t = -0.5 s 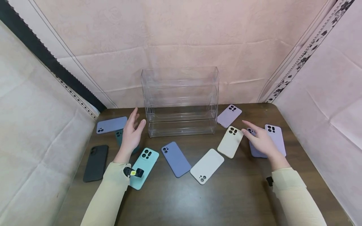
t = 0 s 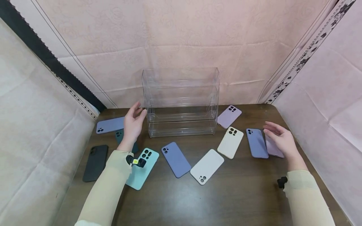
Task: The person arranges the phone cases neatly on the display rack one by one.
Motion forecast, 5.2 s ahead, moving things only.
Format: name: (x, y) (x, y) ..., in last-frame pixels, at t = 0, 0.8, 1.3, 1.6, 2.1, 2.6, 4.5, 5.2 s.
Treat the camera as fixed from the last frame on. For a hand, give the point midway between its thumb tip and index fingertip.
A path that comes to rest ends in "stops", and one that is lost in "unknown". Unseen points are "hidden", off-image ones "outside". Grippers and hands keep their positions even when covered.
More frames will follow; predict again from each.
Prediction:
lavender phone case: (274, 143) (274, 143) (275, 141) (275, 141) (274, 141) (272, 142) (267, 132) (210, 113)
right hand: (264, 126) (276, 133) (277, 135) (276, 135) (276, 140) (275, 143) (266, 134) (210, 117)

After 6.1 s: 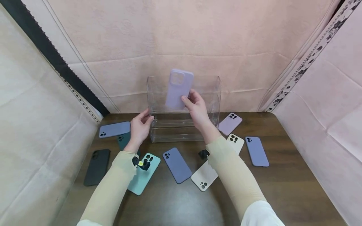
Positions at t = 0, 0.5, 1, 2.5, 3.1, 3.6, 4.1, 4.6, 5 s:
lavender phone case: (179, 90) (174, 76) (171, 67) (158, 74) stops
right hand: (181, 94) (177, 80) (173, 72) (165, 75) (166, 74) (168, 75) (172, 87) (187, 107) (208, 127)

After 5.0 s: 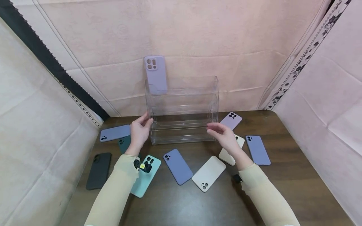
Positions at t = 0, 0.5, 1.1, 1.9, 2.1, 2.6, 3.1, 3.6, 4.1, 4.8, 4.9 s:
right hand: (207, 128) (236, 136) (255, 145) (261, 145) (262, 146) (260, 148) (258, 148) (258, 149) (259, 150) (262, 148) (264, 148)

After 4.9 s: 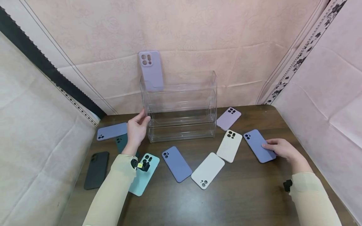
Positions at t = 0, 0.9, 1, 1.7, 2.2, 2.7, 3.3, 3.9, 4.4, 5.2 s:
blue phone case: (260, 146) (262, 143) (261, 140) (246, 122) (226, 106) (204, 96) (192, 84) (180, 70) stops
right hand: (263, 144) (266, 143) (266, 142) (247, 126) (226, 109) (207, 99) (195, 87) (185, 71) stops

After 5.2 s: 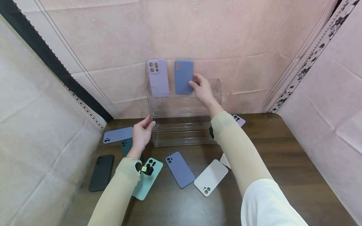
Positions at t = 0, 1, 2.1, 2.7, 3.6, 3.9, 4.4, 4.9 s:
cream phone case: (225, 161) (225, 161) (225, 161) (225, 161) (225, 161) (232, 149) (232, 150) (234, 152)
right hand: (188, 78) (189, 78) (191, 88) (204, 117) (235, 134) (236, 138) (237, 143) (237, 144)

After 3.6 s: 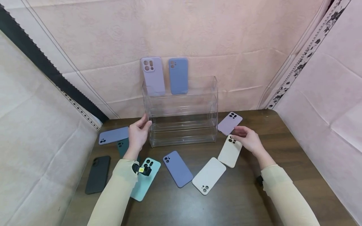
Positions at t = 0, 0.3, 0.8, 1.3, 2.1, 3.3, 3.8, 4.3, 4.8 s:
right hand: (232, 132) (233, 136) (234, 141) (234, 142) (235, 143) (235, 144) (237, 144) (240, 142) (241, 139)

